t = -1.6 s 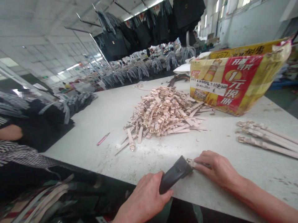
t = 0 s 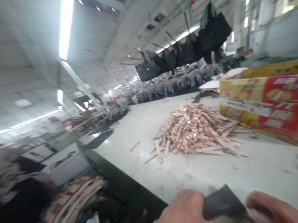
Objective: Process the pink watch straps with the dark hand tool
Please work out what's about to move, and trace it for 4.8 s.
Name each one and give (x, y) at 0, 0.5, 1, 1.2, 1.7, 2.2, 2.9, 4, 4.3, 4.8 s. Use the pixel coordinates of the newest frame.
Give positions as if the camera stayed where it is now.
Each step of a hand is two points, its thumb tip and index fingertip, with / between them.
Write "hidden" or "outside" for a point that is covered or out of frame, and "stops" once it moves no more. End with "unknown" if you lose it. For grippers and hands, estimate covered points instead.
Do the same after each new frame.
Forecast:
dark handheld electric trimmer: (219, 203) (218, 202) (217, 201) (223, 202) (232, 200) (232, 198) (211, 203) (227, 211) (214, 215) (212, 197)
pink strap with gold buckle: hidden hidden (261, 207) (267, 213) (278, 218) (276, 216) outside outside outside (265, 221)

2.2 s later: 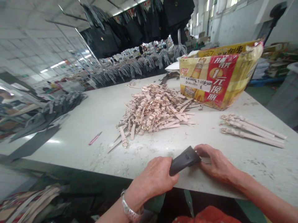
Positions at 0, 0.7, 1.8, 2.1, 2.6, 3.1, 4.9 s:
dark handheld electric trimmer: (183, 160) (169, 170) (179, 171) (171, 177) (170, 164) (178, 164) hidden
pink strap with gold buckle: (209, 161) (202, 168) (207, 166) (205, 167) (203, 167) (205, 167) (240, 122)
left hand: (175, 174)/(171, 172) (161, 186)/(157, 182) (170, 186)/(168, 185) (162, 193)/(159, 189) (165, 180)/(162, 180) (170, 179)/(168, 177) unknown
right hand: (200, 161)/(195, 154) (198, 169)/(197, 173) (197, 166)/(191, 164) (196, 167)/(191, 167) (198, 167)/(192, 160) (196, 167)/(194, 169) (233, 121)/(233, 122)

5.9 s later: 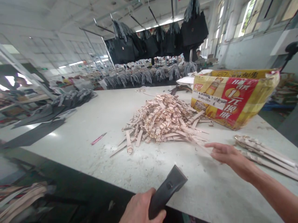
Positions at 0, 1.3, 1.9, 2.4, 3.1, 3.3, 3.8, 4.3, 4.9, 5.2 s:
dark handheld electric trimmer: (167, 190) (181, 181) (180, 182) (180, 182) (178, 188) (179, 188) (180, 189) (183, 190) (184, 191) (184, 193)
pink strap with gold buckle: (201, 147) (216, 186) (217, 188) (220, 191) (212, 185) (213, 184) (224, 184) (223, 184) (225, 183) (222, 179)
left hand: (159, 211)/(156, 210) (172, 195)/(168, 190) (171, 198)/(167, 193) (170, 199)/(166, 194) (169, 205)/(165, 201) (169, 206)/(165, 202) (171, 208)/(166, 203) (174, 209)/(170, 204) (174, 212)/(170, 206) (174, 215)/(170, 209)
right hand: (209, 152)/(204, 148) (207, 185)/(203, 188) (204, 179)/(205, 185) (200, 174)/(202, 178) (206, 185)/(199, 185) (204, 183)/(200, 185) (210, 186)/(203, 186) (209, 183)/(205, 186) (211, 186)/(206, 190) (213, 186)/(210, 192)

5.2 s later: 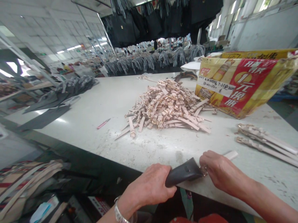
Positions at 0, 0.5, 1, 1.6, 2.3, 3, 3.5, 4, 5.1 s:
dark handheld electric trimmer: (183, 172) (182, 174) (180, 176) (180, 175) (187, 169) (189, 166) (184, 167) (185, 166) (199, 164)
pink strap with gold buckle: (220, 162) (220, 163) (221, 165) (215, 168) (219, 171) (221, 172) (222, 173) (224, 173) (226, 174)
left hand: (172, 188)/(168, 184) (172, 191)/(168, 185) (170, 194)/(166, 189) (170, 192)/(166, 187) (176, 181)/(174, 173) (178, 178)/(176, 171) (174, 177)/(173, 173) (176, 177)/(174, 172) (186, 172)/(184, 167)
right hand: (210, 168)/(206, 173) (209, 168)/(205, 168) (209, 169)/(203, 167) (200, 168)/(201, 175) (215, 174)/(206, 170) (214, 173)/(206, 169) (223, 176)/(212, 171) (225, 179)/(213, 170) (225, 180)/(214, 171)

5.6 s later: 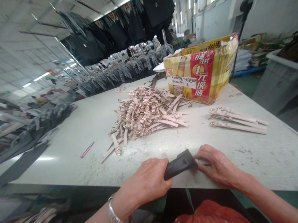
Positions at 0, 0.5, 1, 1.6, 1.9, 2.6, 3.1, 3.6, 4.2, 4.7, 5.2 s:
dark handheld electric trimmer: (179, 164) (168, 164) (167, 163) (174, 164) (172, 163) (169, 165) (167, 164) (165, 166) (162, 164) (150, 172) (153, 175)
pink strap with gold buckle: (205, 162) (204, 162) (202, 161) (199, 161) (199, 161) (200, 163) (199, 162) (198, 162) (194, 150) hidden hidden
pink strap with gold buckle: (177, 121) (177, 121) (177, 121) (177, 121) (177, 121) (177, 121) (177, 121) (177, 121) (177, 121) (177, 121) (185, 137)
left hand: (168, 178)/(167, 173) (158, 179)/(157, 175) (160, 179)/(159, 176) (164, 181)/(161, 176) (161, 178)/(158, 174) (159, 180)/(157, 173) (159, 181)/(157, 174) (156, 181)/(156, 176) (155, 179)/(155, 177) (145, 189)/(146, 187) (148, 195)/(148, 192)
right hand: (200, 165)/(195, 164) (201, 165)/(196, 162) (194, 164)/(194, 162) (191, 164)/(190, 160) (195, 165)/(191, 155) (195, 165)/(191, 156) (194, 165)/(193, 163) (197, 166)/(196, 165) (193, 151)/(194, 152) (202, 118)/(203, 115) unknown

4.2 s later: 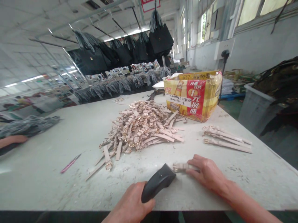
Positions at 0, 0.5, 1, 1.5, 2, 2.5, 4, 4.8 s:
dark handheld electric trimmer: (158, 183) (145, 192) (147, 196) (157, 186) (161, 185) (162, 185) (161, 184) (166, 179)
pink strap with gold buckle: (174, 136) (174, 136) (182, 153) (193, 178) (193, 177) (193, 177) (197, 178) (197, 177)
left hand: (151, 200)/(150, 198) (139, 213)/(140, 211) (141, 221)/(141, 218) (151, 207)/(148, 206) (153, 204)/(151, 201) (153, 206)/(151, 203) (153, 207)/(150, 203) (157, 199)/(154, 195)
right hand: (190, 168)/(191, 170) (197, 135)/(198, 132) unknown

